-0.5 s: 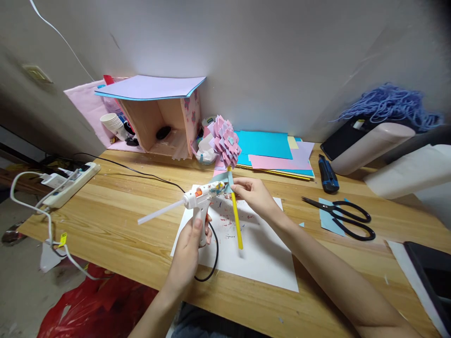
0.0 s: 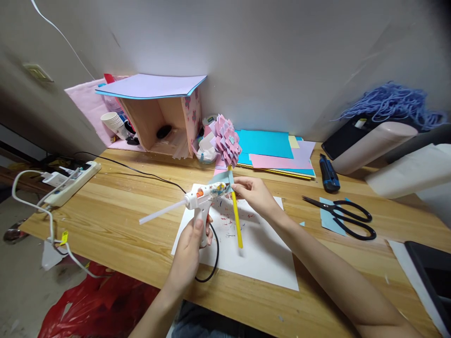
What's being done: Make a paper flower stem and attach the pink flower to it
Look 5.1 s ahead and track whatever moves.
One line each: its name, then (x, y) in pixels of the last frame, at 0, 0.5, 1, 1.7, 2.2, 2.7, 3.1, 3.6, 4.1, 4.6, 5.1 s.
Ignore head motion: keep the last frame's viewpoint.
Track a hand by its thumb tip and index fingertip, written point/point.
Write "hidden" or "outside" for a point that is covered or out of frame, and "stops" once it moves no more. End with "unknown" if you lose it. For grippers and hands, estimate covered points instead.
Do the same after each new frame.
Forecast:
white hot glue gun: (202, 199) (202, 201) (204, 201) (205, 202) (206, 202) (196, 194) (190, 191) (196, 191) (194, 192) (127, 177) (127, 165)
light blue paper strip: (223, 178) (223, 178) (223, 178) (225, 177) (226, 177) (227, 177) (224, 182) (225, 183) (226, 181) (222, 181) (211, 188)
left hand: (201, 217)/(213, 220) (200, 219)/(213, 224) (202, 219)/(214, 223) (204, 220)/(216, 224) (204, 220)/(216, 226) (193, 213)/(208, 217) (189, 207)/(201, 203) (194, 210)/(210, 209) (191, 210)/(208, 211) (139, 193)/(141, 193) (136, 172)/(137, 175)

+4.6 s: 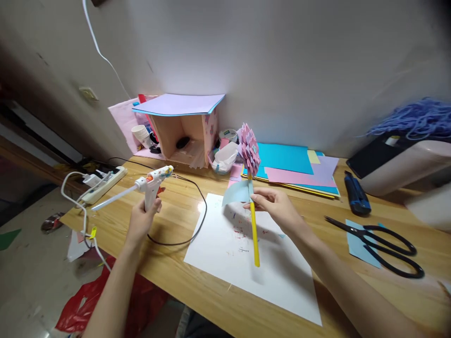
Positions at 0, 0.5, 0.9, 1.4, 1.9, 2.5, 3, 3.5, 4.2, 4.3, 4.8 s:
white hot glue gun: (152, 182) (151, 171) (149, 172) (147, 176) (146, 179) (146, 185) stops
pink paper flower with yellow stem: (249, 153) (238, 156) (240, 155) (238, 156) (237, 157) (237, 163) (227, 179) (223, 184) stops
light blue paper strip: (238, 192) (227, 199) (230, 197) (229, 198) (229, 199) (241, 212) (242, 219) (240, 223) stops
left hand: (161, 197)/(162, 197) (157, 178)/(157, 181) (154, 179)/(152, 184) (151, 185)/(149, 190) unknown
right hand: (248, 194)/(241, 193) (241, 199)/(233, 196) (242, 198)/(233, 195) (242, 199)/(233, 195) (241, 202)/(232, 198) (260, 208)/(252, 214) (261, 218)/(249, 221) (258, 222)/(248, 225) (256, 221)/(252, 229) (257, 221)/(256, 231) (255, 218)/(259, 229)

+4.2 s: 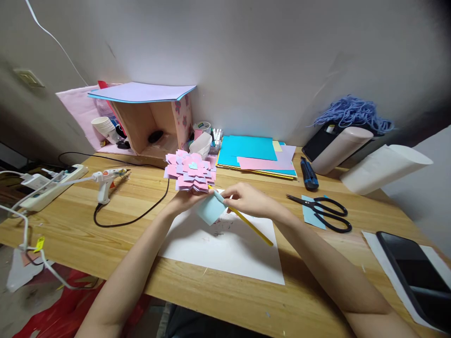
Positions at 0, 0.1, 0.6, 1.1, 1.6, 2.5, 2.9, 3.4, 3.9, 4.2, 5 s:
pink paper flower with yellow stem: (192, 173) (192, 173) (194, 173) (196, 172) (199, 169) (204, 159) (202, 159) (202, 159) (203, 156) (204, 155) (200, 157)
light blue paper strip: (211, 207) (211, 208) (211, 209) (211, 210) (210, 208) (208, 202) (204, 204) (204, 206) (205, 207) (211, 204) (219, 196)
left hand: (213, 191)/(210, 188) (212, 192)/(209, 190) (214, 194)/(208, 190) (214, 193)/(210, 188) (213, 191)/(213, 191) (215, 190)/(213, 194) (216, 190)/(214, 193) (216, 189)/(216, 193) (216, 189)/(216, 192) (212, 183)/(215, 190) (218, 193)/(219, 189)
right hand: (226, 202)/(223, 211) (227, 203)/(227, 212) (226, 201)/(230, 211) (225, 202)/(221, 207) (225, 200)/(221, 205) (223, 194)/(219, 197) (222, 193)/(219, 196) (223, 192)/(218, 195) (223, 192)/(218, 195) (223, 192)/(219, 195) (218, 196)/(214, 199)

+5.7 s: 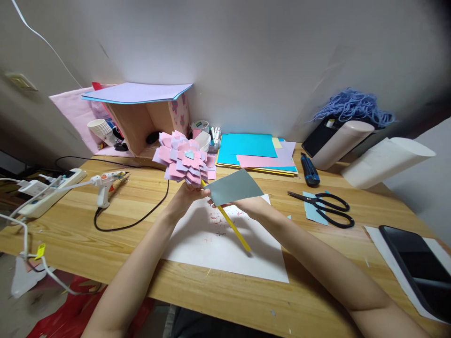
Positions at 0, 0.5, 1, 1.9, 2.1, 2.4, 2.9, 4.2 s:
pink paper flower with yellow stem: (185, 161) (165, 165) (167, 155) (183, 145) (184, 144) (181, 143) (174, 146) (174, 145)
light blue paper strip: (233, 188) (198, 218) (198, 212) (226, 172) (226, 173) (214, 172) (206, 171) (208, 170)
left hand: (213, 191)/(211, 195) (200, 191)/(200, 192) unknown
right hand: (214, 197)/(208, 189) (218, 207)/(210, 213) (215, 203)/(208, 209) (209, 195)/(206, 200) (209, 195)/(205, 197) (211, 197)/(206, 197) (219, 191)/(221, 191) (223, 193)/(227, 187)

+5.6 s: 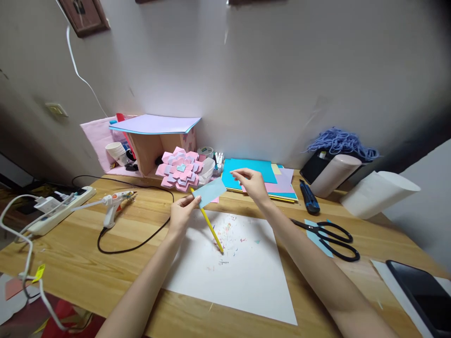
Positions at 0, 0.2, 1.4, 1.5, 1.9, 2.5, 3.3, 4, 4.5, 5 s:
pink paper flower with yellow stem: (181, 170) (181, 169) (191, 166) (192, 166) (188, 166) (188, 163) (193, 167) (197, 168) (201, 168) (207, 168)
light blue paper strip: (210, 192) (210, 192) (213, 190) (212, 190) (209, 198) (214, 200) (216, 202) (215, 203) (213, 205) (211, 207)
left hand: (202, 198)/(200, 196) (201, 198)/(198, 196) (206, 204)/(206, 199) (206, 205)/(205, 199) (206, 204)/(204, 200) (205, 202)/(204, 199) (208, 202)/(212, 197) (208, 202)/(210, 196) stops
right hand: (232, 173)/(230, 174) (220, 156)/(220, 158) (208, 201)/(203, 200) (208, 201)/(204, 199) (209, 197)/(210, 187) (209, 195)/(217, 196) (210, 196)/(217, 197) (209, 199)/(217, 200) (208, 200)/(209, 199) (205, 198)/(208, 198)

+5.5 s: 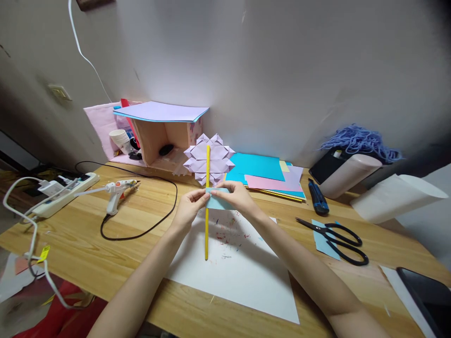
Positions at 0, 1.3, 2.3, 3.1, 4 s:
pink paper flower with yellow stem: (209, 160) (195, 154) (188, 154) (190, 166) (202, 176)
light blue paper strip: (218, 200) (220, 191) (192, 199) (200, 207) (218, 216)
left hand: (212, 195)/(213, 191) (205, 190)/(209, 186) (191, 180)/(209, 182) (209, 197)/(208, 200) (226, 207)/(225, 210)
right hand: (212, 192)/(213, 193) (220, 179)/(214, 190) (209, 196)/(208, 202) (210, 200)/(213, 206) (231, 208)/(231, 220)

